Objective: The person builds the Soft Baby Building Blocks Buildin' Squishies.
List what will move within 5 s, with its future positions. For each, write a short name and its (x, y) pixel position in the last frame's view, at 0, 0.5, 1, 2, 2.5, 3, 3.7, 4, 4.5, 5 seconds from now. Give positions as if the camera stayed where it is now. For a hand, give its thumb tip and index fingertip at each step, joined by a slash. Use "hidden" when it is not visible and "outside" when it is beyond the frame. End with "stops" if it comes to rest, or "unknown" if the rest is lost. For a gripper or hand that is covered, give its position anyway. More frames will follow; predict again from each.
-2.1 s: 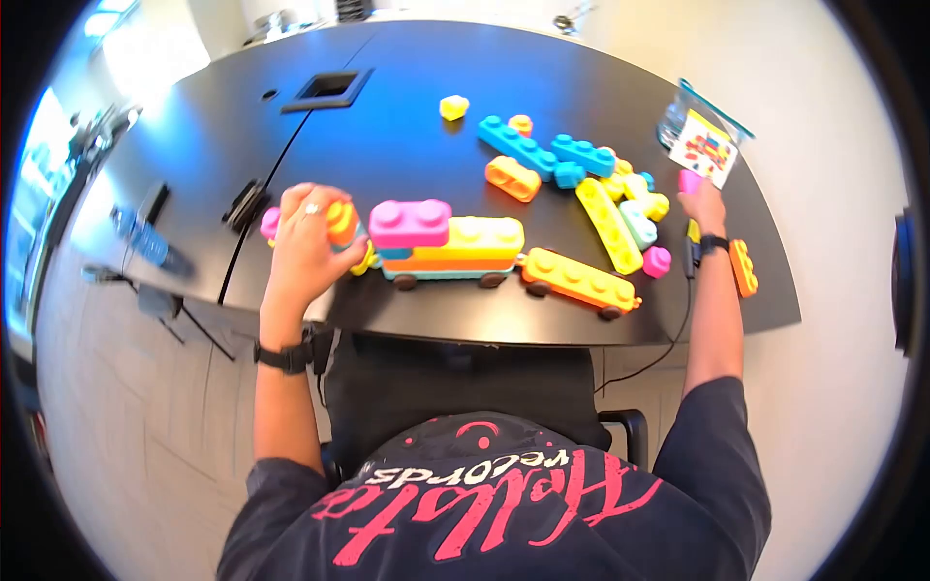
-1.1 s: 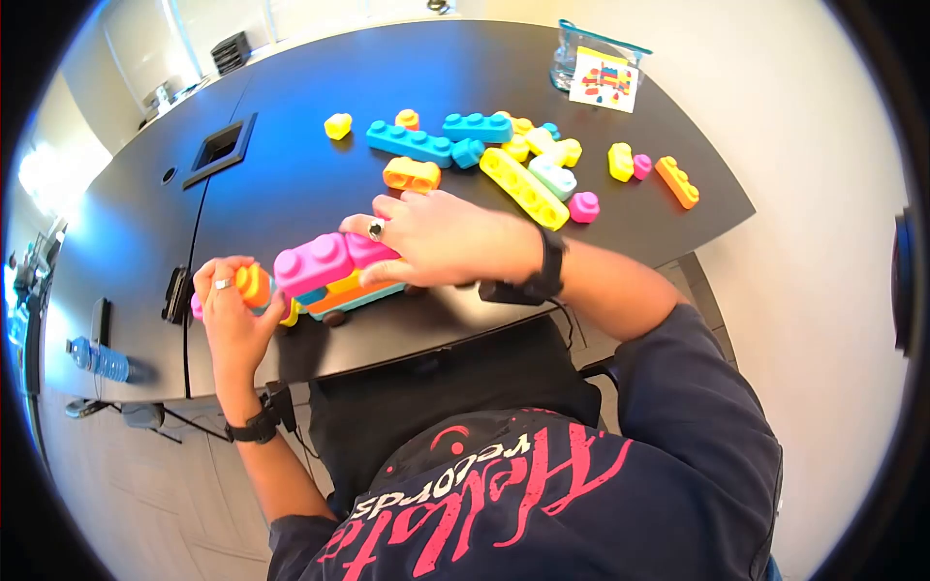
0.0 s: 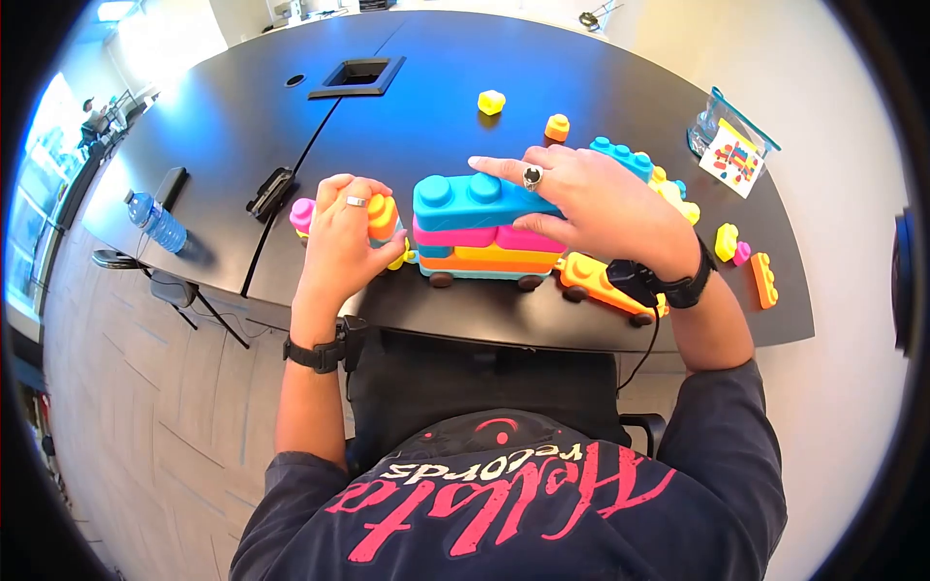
orange one-stud block: (557, 128) (557, 128) (557, 128) (556, 129) (466, 97) (431, 188) (417, 180) (382, 158) stops
orange wheeled wagon base: (607, 286) (607, 286) (607, 286) (607, 286) (607, 286) (607, 286) (607, 286) (607, 286) (581, 279) (578, 277)
right hand: (526, 219)/(476, 157) (514, 229)/(475, 169) (514, 233)/(477, 172) (558, 120)/(554, 109) (490, 82)/(471, 61) (437, 181)/(415, 161) (426, 218)/(448, 155) (483, 257)/(531, 168) (594, 309)/(605, 265) (579, 295)/(600, 240)

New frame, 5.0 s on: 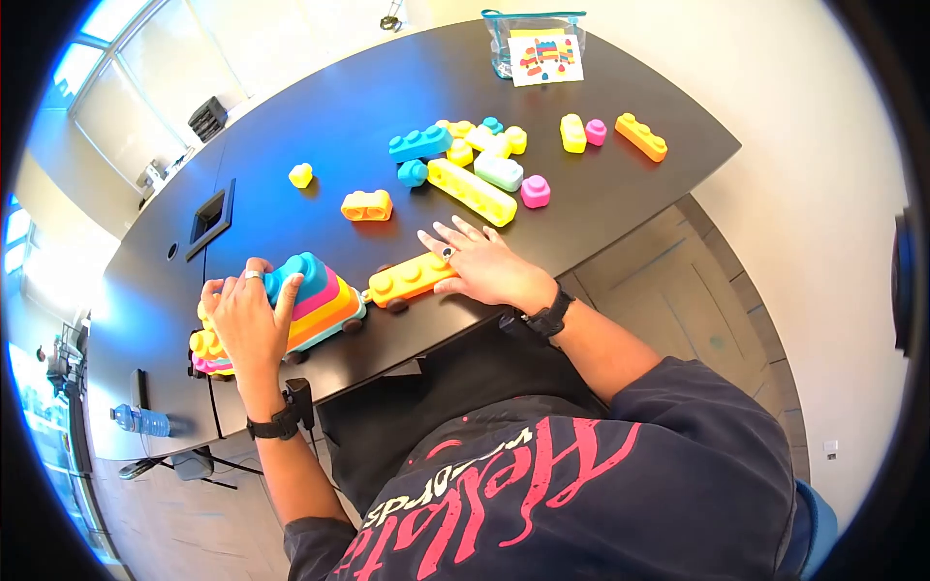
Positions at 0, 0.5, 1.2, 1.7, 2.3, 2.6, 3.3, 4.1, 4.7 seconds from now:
blue three-stud block: (420, 144) (420, 144) (374, 244) (391, 272) stops
yellow one-stud block: (514, 139) (514, 139) (514, 139) (514, 139) (514, 139) (514, 139) (522, 137) (461, 243) (459, 247)
right hand: (435, 287)/(424, 230) (478, 157)/(479, 136) (430, 240)/(389, 224) (443, 261)/(392, 255) (444, 250)/(407, 224) (564, 153)/(566, 136) (522, 138)/(514, 124) (470, 252)/(448, 226) (445, 221)/(422, 177)

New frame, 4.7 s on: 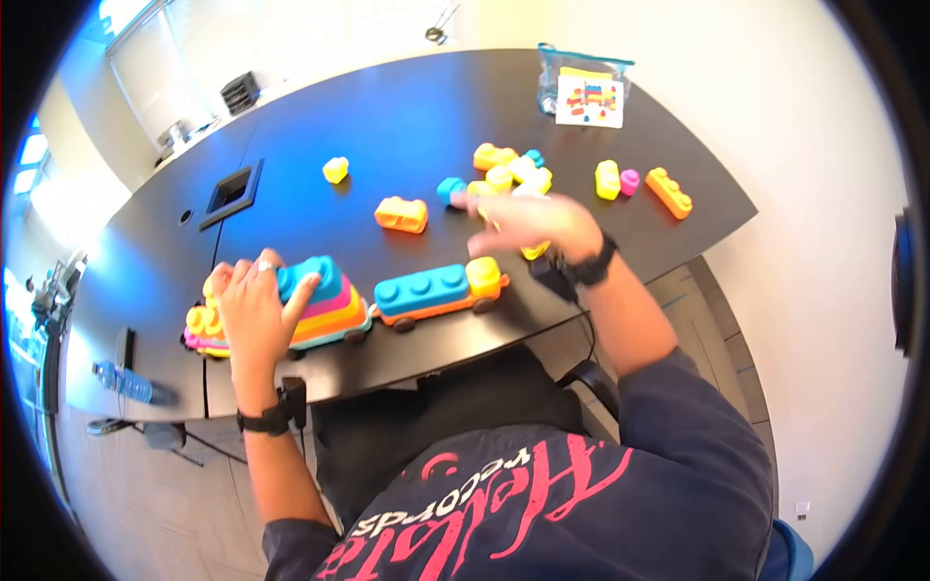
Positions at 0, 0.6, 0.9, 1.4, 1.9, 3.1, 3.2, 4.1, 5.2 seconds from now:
orange two-stud block: (401, 215) (399, 212) (389, 262) (393, 286) stops
orange two-stud block: (494, 155) (494, 155) (494, 155) (494, 155) (487, 158) (448, 271) (448, 270) (447, 277) (443, 281)
right hand: (476, 248)/(459, 199) (407, 220)/(399, 186) (397, 291)/(378, 239) (405, 312)/(389, 263) (469, 159)/(477, 142) (459, 277)/(441, 248) (461, 264)/(441, 247) (450, 300)/(438, 256) (448, 295)/(436, 257)

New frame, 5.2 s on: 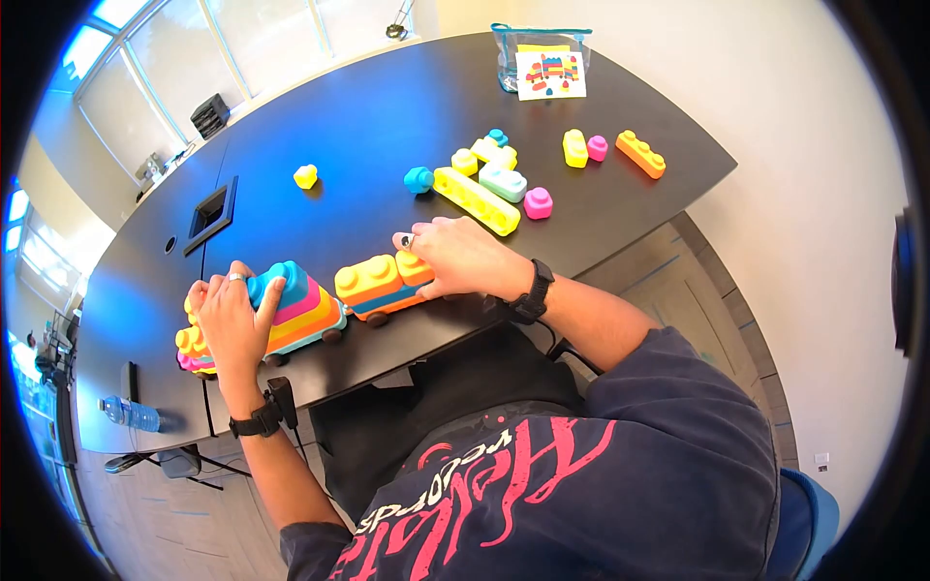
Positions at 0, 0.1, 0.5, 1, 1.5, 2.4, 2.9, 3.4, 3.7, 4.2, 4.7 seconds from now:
yellow two-stud block: (494, 153) (494, 153) (494, 153) (487, 148) (344, 260) (358, 271) stops
yellow one-stud block: (464, 161) (464, 161) (464, 161) (464, 161) (464, 161) (462, 159) (461, 157) (404, 245) (408, 254) stops
right hand: (426, 280)/(410, 244) (425, 281)/(409, 243) (408, 228)/(413, 195) (488, 165)/(494, 135) (350, 275)/(321, 237) (370, 143)/(352, 118) (460, 151)/(454, 141) (405, 238)/(398, 220) (408, 257)/(403, 234) (485, 170)/(490, 139) (418, 192)/(424, 169)

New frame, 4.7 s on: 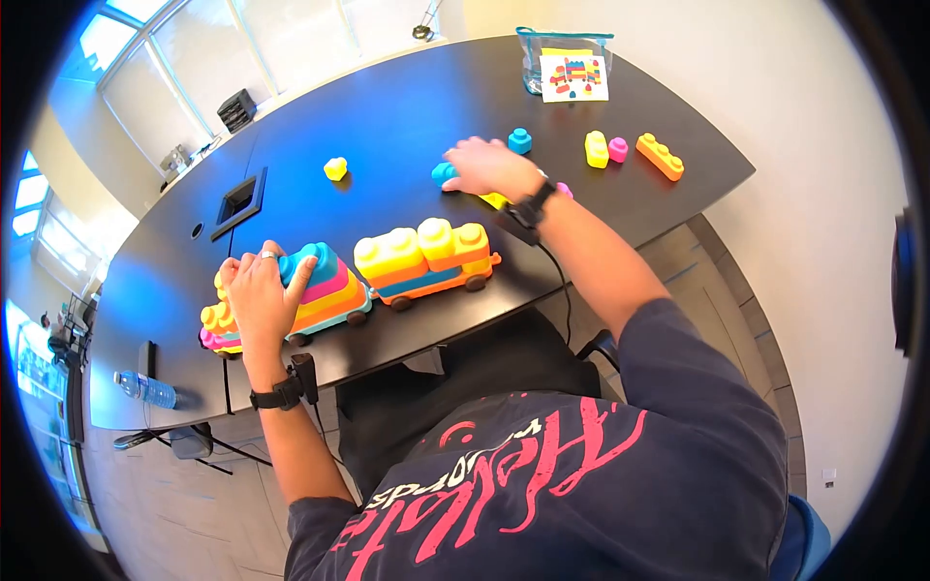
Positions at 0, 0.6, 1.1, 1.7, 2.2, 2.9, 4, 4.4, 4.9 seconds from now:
blue one-stud block: (445, 174) (460, 176) (467, 233) (456, 234) stops
yellow four-stud block: (496, 199) (496, 199) (496, 199) (496, 199) (507, 183) (498, 188) (390, 232) (394, 236) (396, 241)
left hand: (312, 254)/(277, 258) (309, 255)/(274, 259) (307, 255)/(279, 255) (302, 252)/(272, 259) (294, 245)/(274, 260) stops
right hand: (446, 185)/(452, 163) (468, 187)/(448, 158) (476, 240)/(454, 219) (463, 259)/(446, 221) (497, 199)/(507, 158) (501, 210)/(524, 194) (415, 228)/(395, 209) (426, 247)/(396, 210) (424, 249)/(391, 217)

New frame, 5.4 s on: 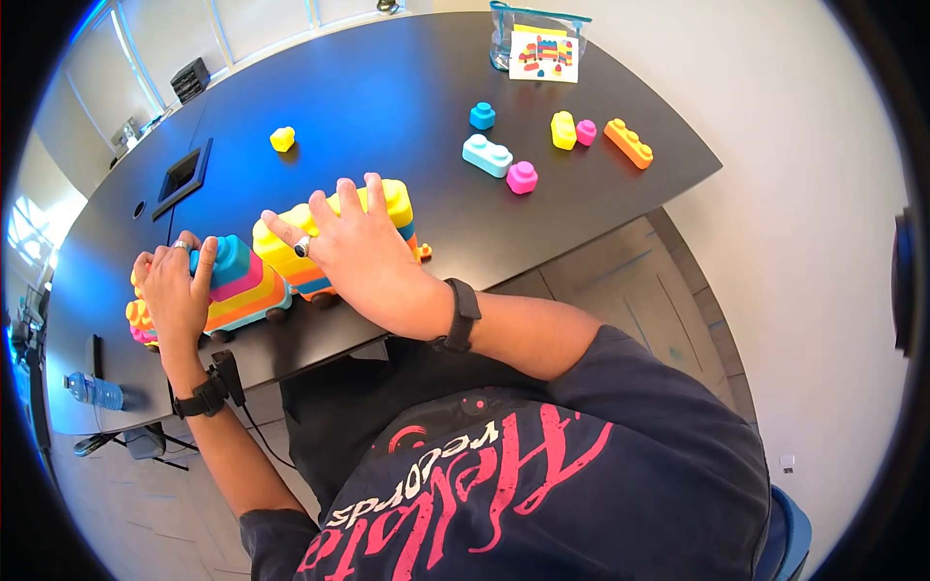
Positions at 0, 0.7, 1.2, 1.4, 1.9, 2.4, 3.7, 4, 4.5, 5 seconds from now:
pale blue two-stud block: (487, 155) (487, 155) (369, 137) (310, 199) (315, 212) (317, 204) stops
pink one-stud block: (522, 177) (522, 177) (522, 177) (522, 177) (522, 177) hidden (389, 160) (377, 193) (382, 187) (382, 187)
right hand: (322, 240)/(273, 207) (526, 122)/(541, 109) (389, 153)/(351, 100) (325, 203)/(270, 167) (335, 219)/(283, 195) (416, 155)/(403, 106) (390, 183)/(374, 134) (383, 217)/(373, 172) (384, 235)/(366, 145) (459, 261)/(453, 199)

